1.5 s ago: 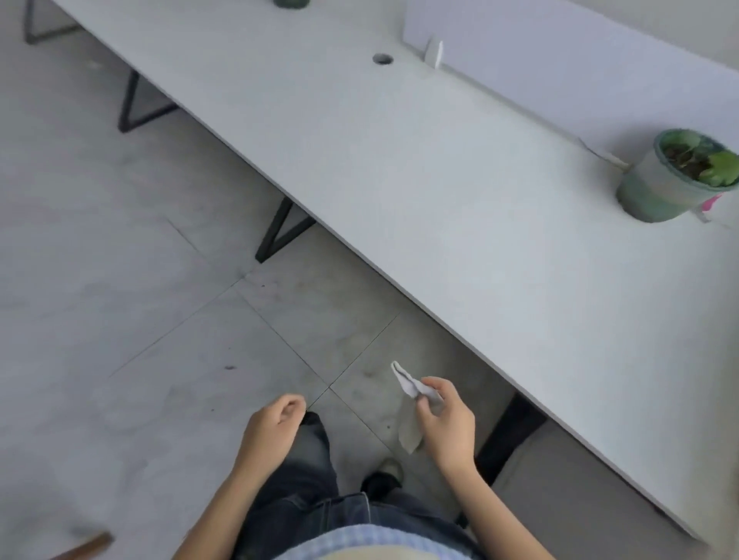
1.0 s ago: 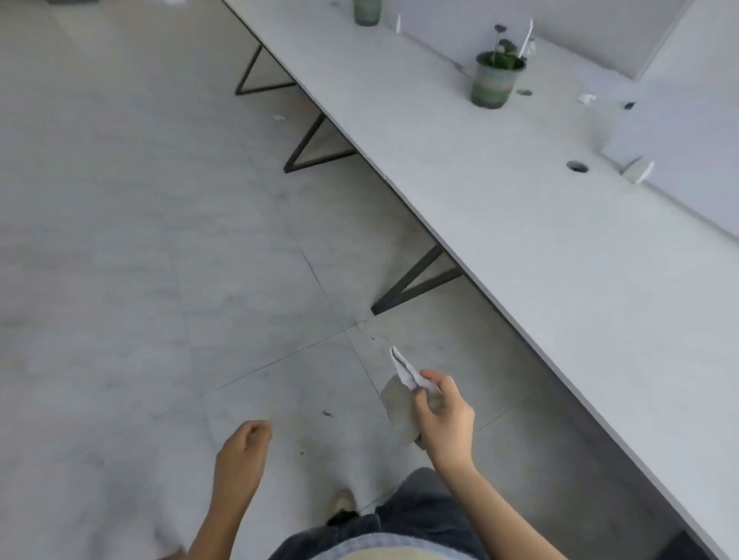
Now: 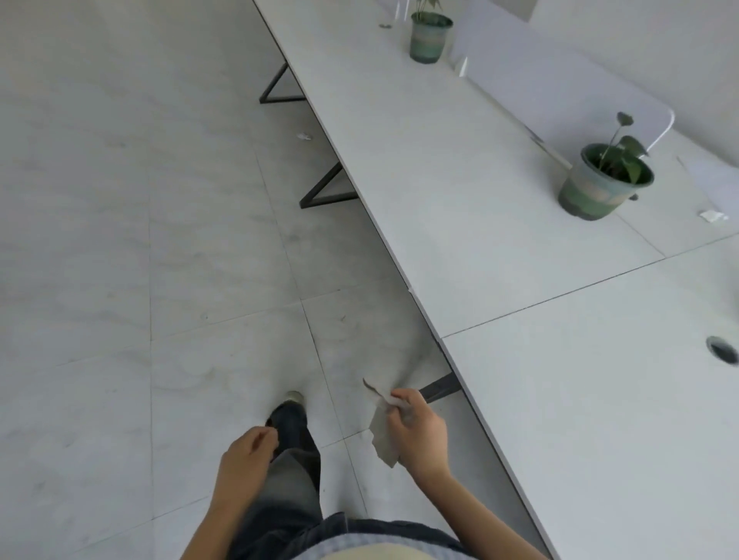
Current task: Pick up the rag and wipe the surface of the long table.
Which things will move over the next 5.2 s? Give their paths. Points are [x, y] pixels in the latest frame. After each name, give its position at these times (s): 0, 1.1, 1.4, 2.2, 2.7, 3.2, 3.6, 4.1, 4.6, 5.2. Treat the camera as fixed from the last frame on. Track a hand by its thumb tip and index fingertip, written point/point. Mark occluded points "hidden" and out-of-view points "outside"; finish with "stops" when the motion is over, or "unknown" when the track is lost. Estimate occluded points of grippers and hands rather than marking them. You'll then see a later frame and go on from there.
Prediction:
gray rag: [385, 423] [460, 193] [569, 219] [603, 240] [522, 194] [507, 192] [568, 254] [477, 210] [456, 210] [454, 219]
left hand: [273, 433]/[283, 442] [372, 183]/[377, 186] [420, 172]/[424, 176] [448, 187]/[447, 181] [449, 187]/[449, 174] [447, 188]/[448, 176] [449, 187]/[449, 178] [450, 187]/[449, 187] [451, 182]/[452, 176] [430, 166]/[433, 173]
right hand: [394, 405]/[389, 394] [475, 194]/[480, 190] [558, 225]/[576, 223] [574, 229]/[594, 239] [492, 182]/[499, 201] [481, 187]/[489, 198] [553, 234]/[570, 253] [449, 213]/[451, 209] [458, 218]/[464, 203] [461, 221]/[475, 212]

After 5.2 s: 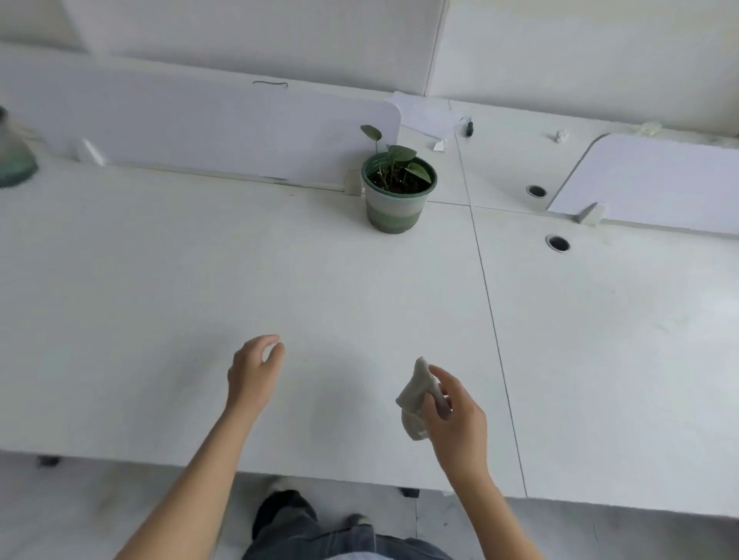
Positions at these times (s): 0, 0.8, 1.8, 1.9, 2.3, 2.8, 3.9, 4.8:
gray rag: [418, 398] outside outside outside outside outside [36, 186] outside
left hand: [278, 345]/[280, 340] outside outside outside outside outside outside outside
right hand: [429, 395]/[422, 366] outside outside outside outside outside [12, 194]/[37, 189] outside

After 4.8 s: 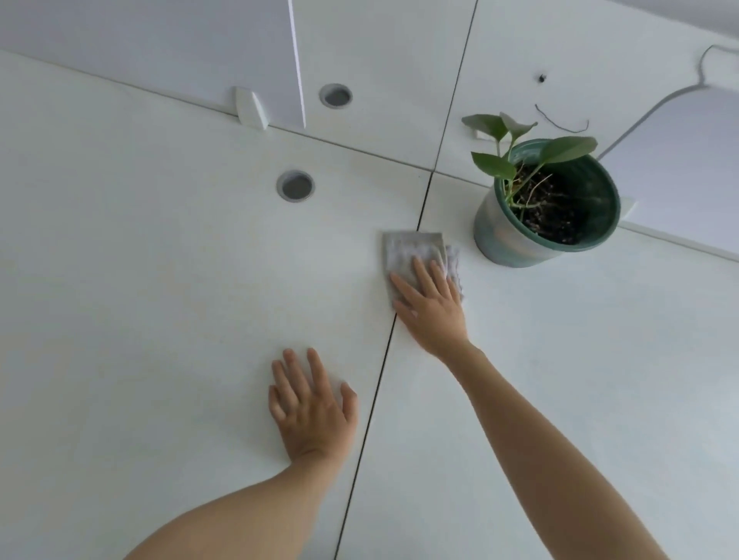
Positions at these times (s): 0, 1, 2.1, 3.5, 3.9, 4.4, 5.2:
gray rag: [420, 267] [508, 437] outside outside outside outside outside
left hand: [336, 387]/[306, 358] [348, 389]/[313, 357] outside outside outside outside outside
right hand: [394, 301]/[390, 275] [478, 474]/[500, 421] outside outside outside outside outside

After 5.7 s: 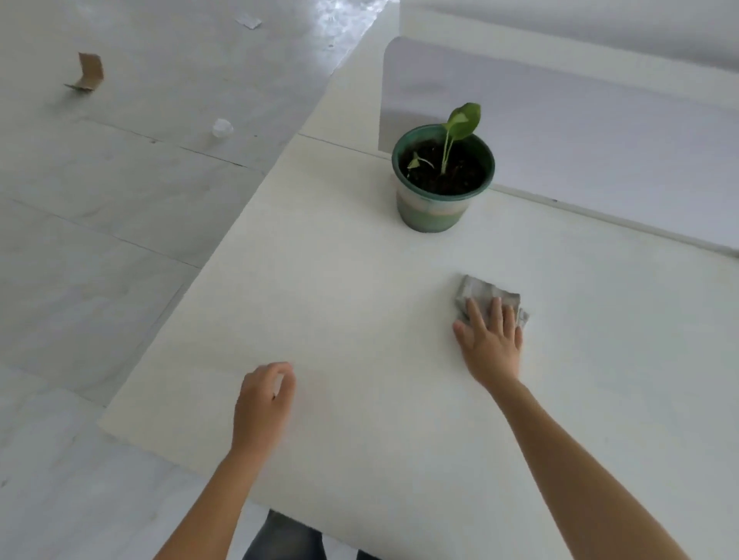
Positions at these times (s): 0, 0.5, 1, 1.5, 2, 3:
gray rag: [490, 305] [470, 289] [362, 255] [358, 217] [489, 355] [217, 385]
left hand: [287, 371]/[291, 367] [324, 334]/[317, 321] [324, 329]/[314, 302] [323, 328]/[314, 302] [328, 337]/[324, 324] [224, 354]/[230, 340]
right hand: [453, 322]/[469, 301] [446, 299]/[464, 277] [335, 265]/[345, 240] [337, 232]/[345, 210] [453, 349]/[486, 340] [215, 406]/[223, 389]

